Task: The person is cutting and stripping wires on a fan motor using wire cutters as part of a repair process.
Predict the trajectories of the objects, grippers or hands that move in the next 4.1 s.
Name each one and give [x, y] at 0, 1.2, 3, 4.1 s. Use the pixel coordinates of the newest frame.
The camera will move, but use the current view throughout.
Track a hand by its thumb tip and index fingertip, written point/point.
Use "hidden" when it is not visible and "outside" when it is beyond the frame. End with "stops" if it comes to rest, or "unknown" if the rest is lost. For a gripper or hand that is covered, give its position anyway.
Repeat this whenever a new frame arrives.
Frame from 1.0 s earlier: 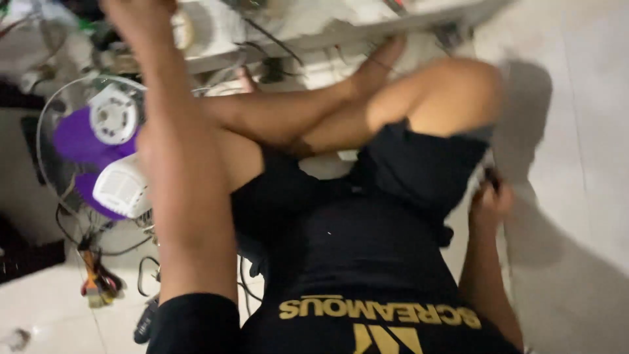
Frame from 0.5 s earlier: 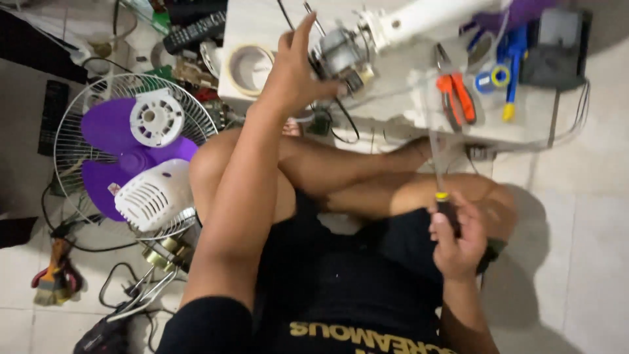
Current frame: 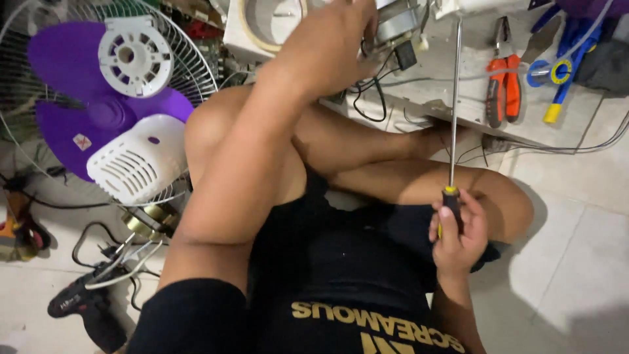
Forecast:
long screwdriver with black and yellow handle: [453, 148] [531, 58] [437, 119] [439, 125]
left hand: [367, 64]/[365, 34] [371, 37]/outside [364, 46]/outside outside
right hand: [446, 212]/[462, 193] [439, 130]/[446, 123] [444, 184]/[462, 176] [458, 191]/[464, 177]

